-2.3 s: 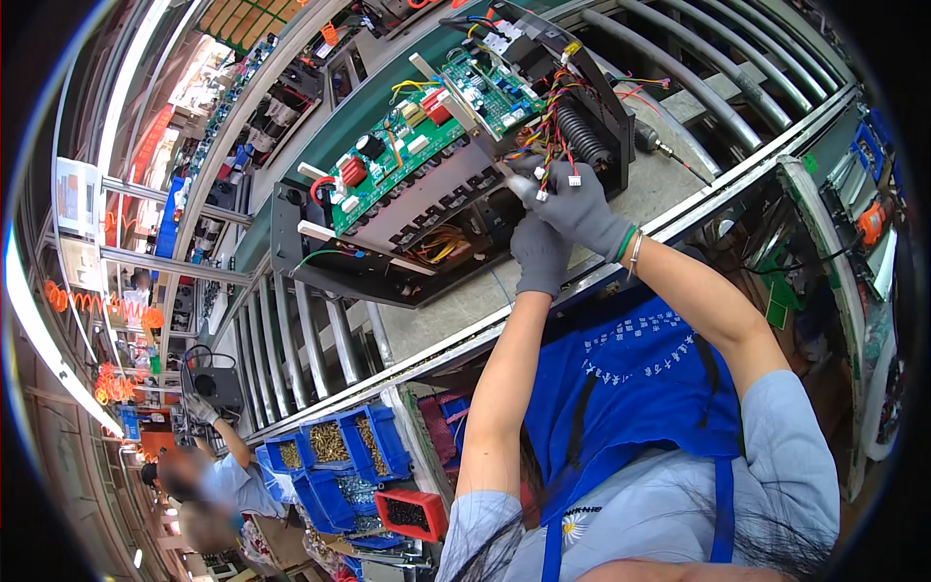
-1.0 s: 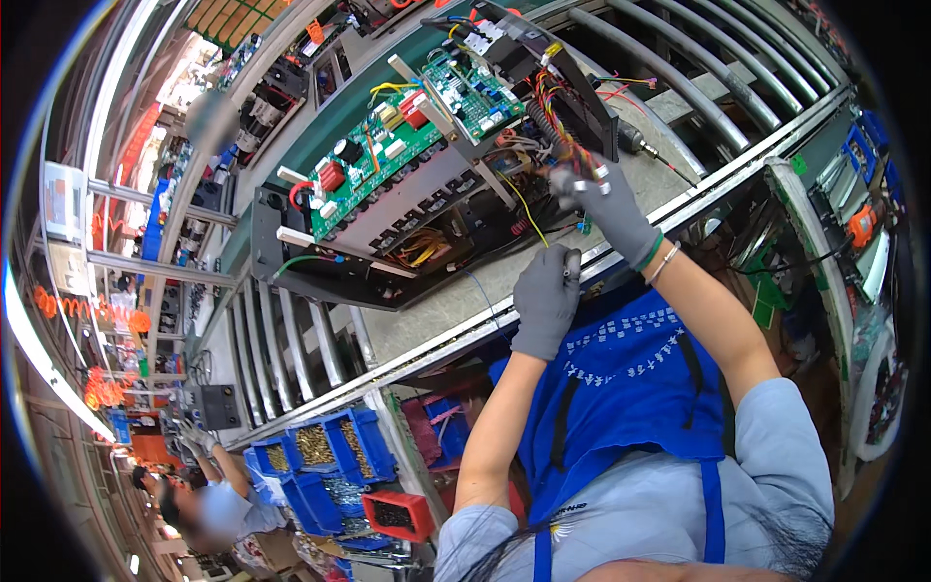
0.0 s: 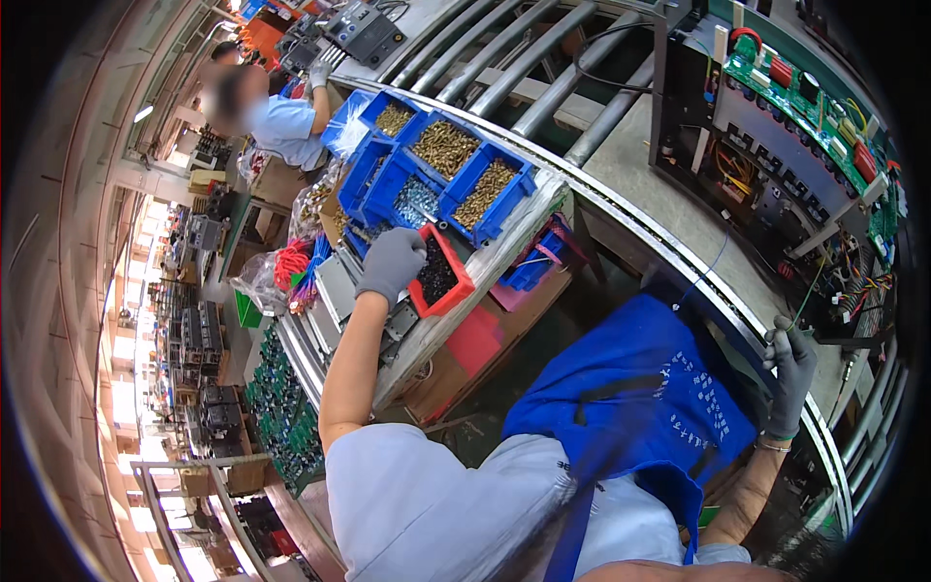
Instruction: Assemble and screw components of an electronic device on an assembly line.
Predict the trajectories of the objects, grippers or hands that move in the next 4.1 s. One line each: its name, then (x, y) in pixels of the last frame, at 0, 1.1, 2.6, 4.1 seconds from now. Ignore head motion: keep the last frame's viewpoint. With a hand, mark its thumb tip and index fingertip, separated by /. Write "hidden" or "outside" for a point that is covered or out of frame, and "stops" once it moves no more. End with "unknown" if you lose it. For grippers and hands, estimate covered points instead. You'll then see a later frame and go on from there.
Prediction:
left hand: (421, 253)/(421, 248) (469, 200)/(461, 198) (760, 323)/(770, 310) (797, 304)/(800, 295)
right hand: (782, 332)/(778, 319) (789, 329)/(780, 321) (778, 335)/(780, 319) (811, 322)/(810, 307)

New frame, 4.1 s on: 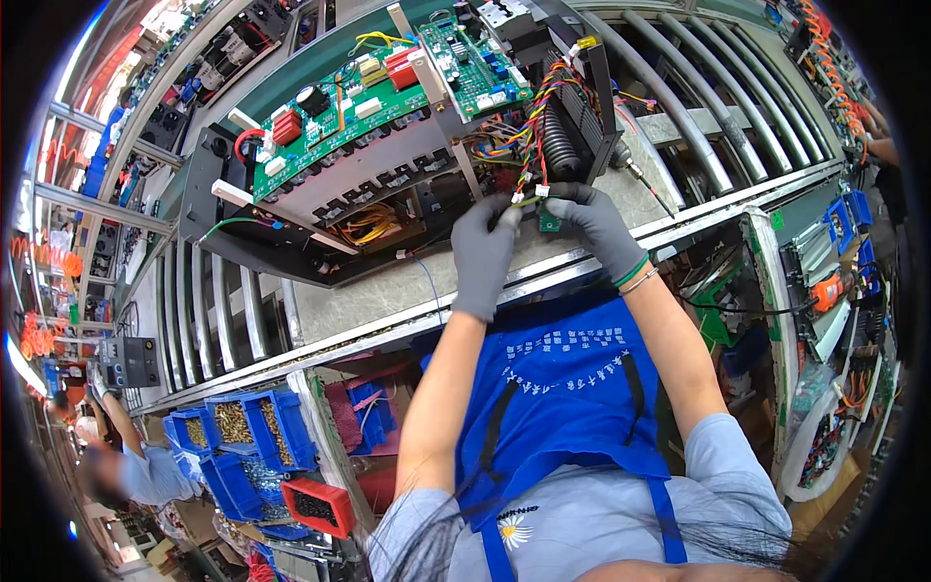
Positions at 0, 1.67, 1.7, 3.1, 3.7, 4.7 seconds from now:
pneumatic screwdriver with orange coiled hose: (620, 153) (620, 153) (620, 153) (620, 153) (620, 153) (670, 126)
left hand: (522, 217)/(520, 205) (521, 233)/(527, 227) (522, 233)/(527, 227) (556, 228)/(532, 191) (548, 207)/(538, 188) (534, 192)/(527, 191)
right hand: (553, 203)/(542, 193) (540, 214)/(530, 201) (539, 214)/(530, 201) (551, 199)/(552, 188) (557, 194)/(558, 183) (678, 169)/(673, 159)

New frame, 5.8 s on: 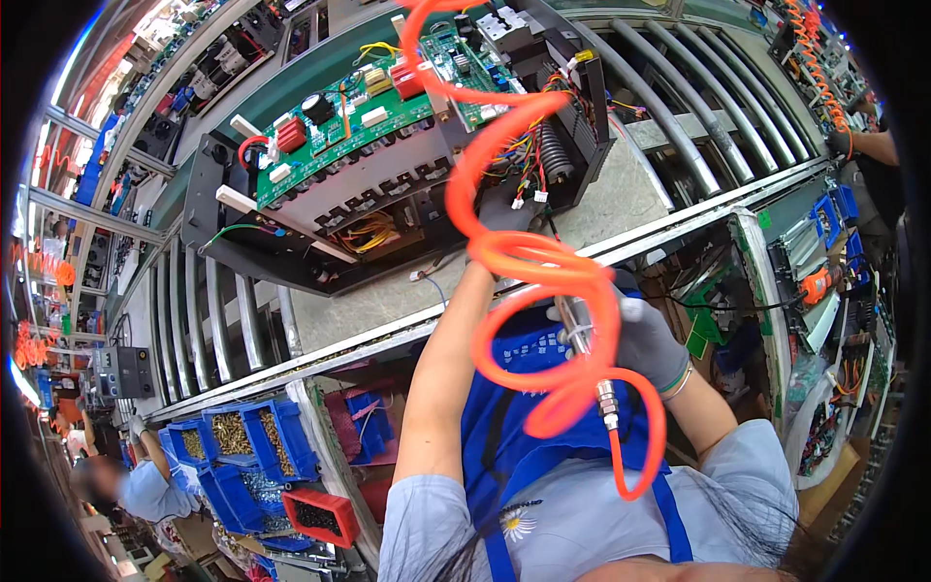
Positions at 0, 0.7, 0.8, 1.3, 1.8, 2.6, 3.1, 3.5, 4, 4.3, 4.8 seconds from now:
pneumatic screwdriver with orange coiled hose: (577, 320) (612, 321) (616, 319) (622, 310) (605, 319) (590, 315) (580, 318) stops
left hand: (539, 201)/(535, 186) (544, 198)/(540, 185) (549, 197)/(544, 183) (543, 205)/(537, 186) (545, 206)/(537, 196) (520, 204)/(512, 189) (528, 206)/(518, 189) (529, 205)/(523, 190) (535, 202)/(532, 185) (528, 205)/(520, 184) (523, 203)/(512, 183)
right hand: (620, 310)/(578, 278) (615, 343)/(600, 294) (616, 341)/(599, 293) (643, 304)/(602, 308) (604, 338)/(593, 284) (592, 327)/(570, 298) (566, 343)/(577, 282) (560, 345)/(573, 284) (558, 339)/(575, 279) stops

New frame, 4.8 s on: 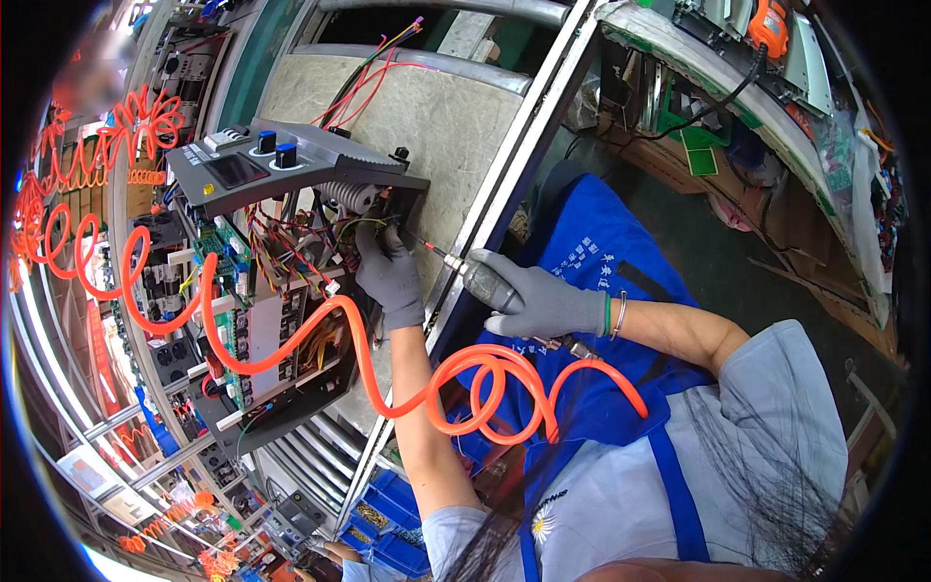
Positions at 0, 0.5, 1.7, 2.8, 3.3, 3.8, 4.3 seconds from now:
pneumatic screwdriver with orange coiled hose: (502, 295) (497, 295) (495, 291) (556, 249) (490, 100) (469, 87) (477, 91)
thin blue wire with white connector: (393, 351) (393, 351) (393, 351) (393, 351) (393, 351) (393, 351) (390, 323)
left hand: (388, 227)/(367, 221) (385, 227)/(363, 222) (391, 214)/(364, 215) (409, 223)/(380, 216) (429, 368)/(401, 365) (412, 400)/(391, 400) (376, 330)/(359, 321)
right hand: (495, 326)/(479, 256) (494, 327)/(476, 261) (489, 319)/(470, 251) (557, 246)/(519, 255) (456, 60)/(428, 110) (425, 99)/(425, 100) (478, 20)/(469, 14)

